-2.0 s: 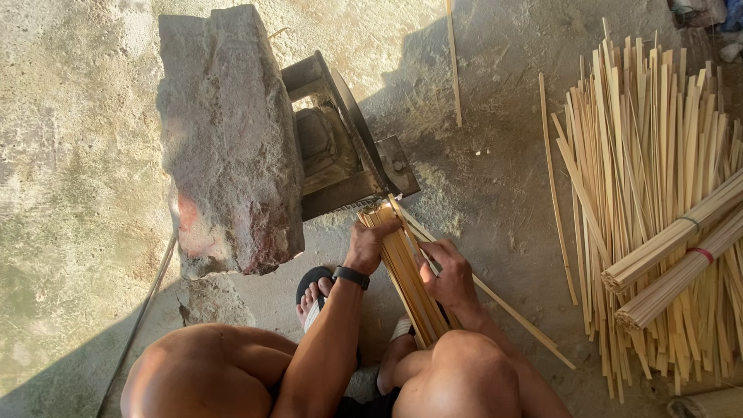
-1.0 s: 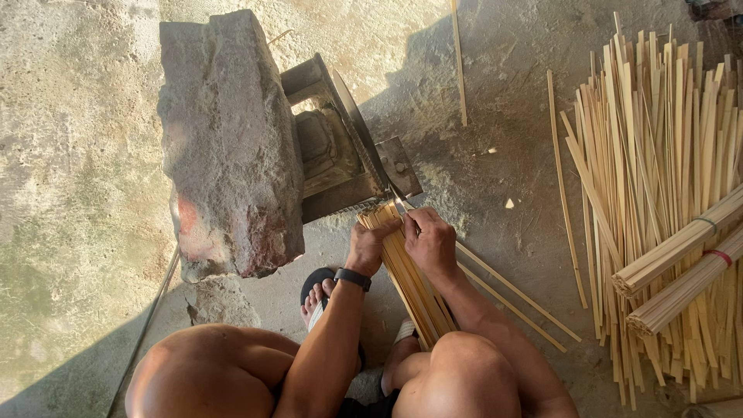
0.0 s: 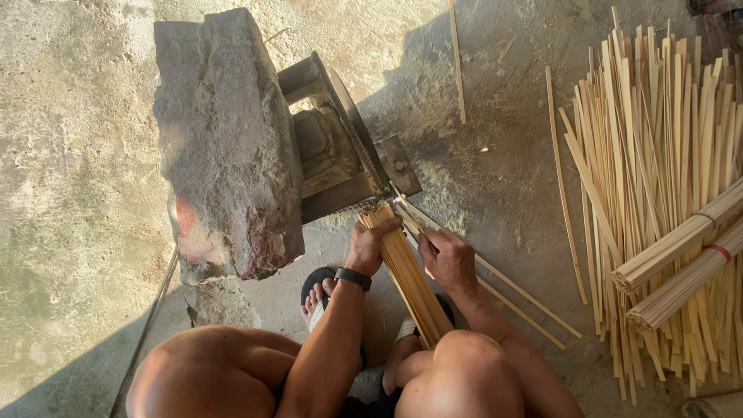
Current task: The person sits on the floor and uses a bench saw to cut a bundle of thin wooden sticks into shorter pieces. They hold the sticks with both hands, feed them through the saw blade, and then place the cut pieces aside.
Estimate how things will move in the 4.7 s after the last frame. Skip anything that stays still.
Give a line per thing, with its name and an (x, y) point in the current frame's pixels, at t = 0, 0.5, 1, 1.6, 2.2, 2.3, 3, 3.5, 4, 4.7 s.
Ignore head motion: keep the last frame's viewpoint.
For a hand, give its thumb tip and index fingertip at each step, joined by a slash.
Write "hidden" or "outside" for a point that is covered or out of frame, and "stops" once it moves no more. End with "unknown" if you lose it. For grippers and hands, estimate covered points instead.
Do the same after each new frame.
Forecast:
right hand: (424, 237)/(425, 232) (422, 234)/(423, 227) (416, 227)/(418, 225) (428, 253)/(427, 244) (421, 234)/(422, 228) (431, 251)/(434, 237) (419, 231)/(420, 230) (413, 223)/(414, 221) (427, 259)/(428, 246) (430, 246)/(435, 233)

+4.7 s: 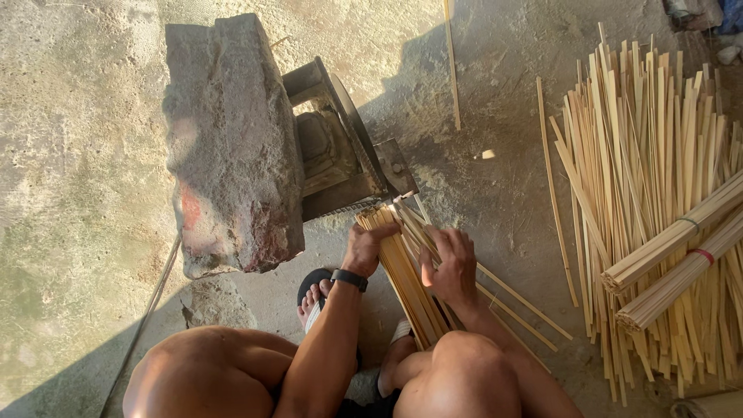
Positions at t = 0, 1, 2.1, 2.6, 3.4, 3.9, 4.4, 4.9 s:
thin wooden stick: hidden hidden hidden hidden hidden (427, 273) (434, 256) hidden
right hand: (425, 244)/(430, 232) (425, 252)/(424, 248) (416, 230)/(417, 224) (425, 248)/(430, 233) (401, 213)/(403, 211) (421, 263)/(421, 257) (403, 215)/(406, 216) (415, 264)/(419, 256)

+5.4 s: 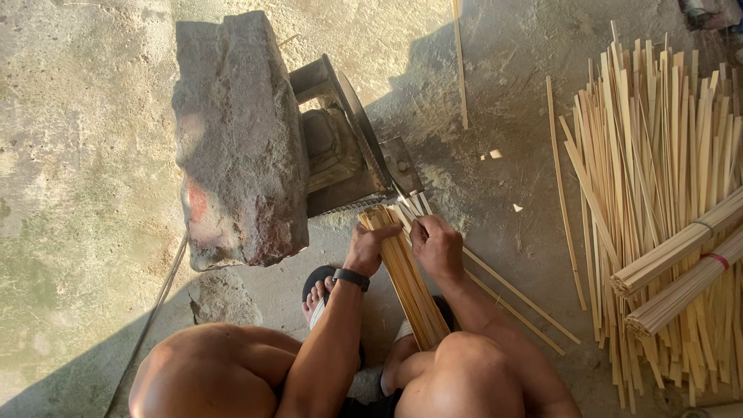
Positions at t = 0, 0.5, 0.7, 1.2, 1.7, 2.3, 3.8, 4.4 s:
right hand: (415, 222)/(417, 224) (431, 248)/(437, 237) (421, 249)/(421, 242) (418, 221)/(419, 219) (425, 253)/(424, 250) (414, 218)/(415, 219) (417, 225)/(419, 224) (405, 208)/(408, 210)

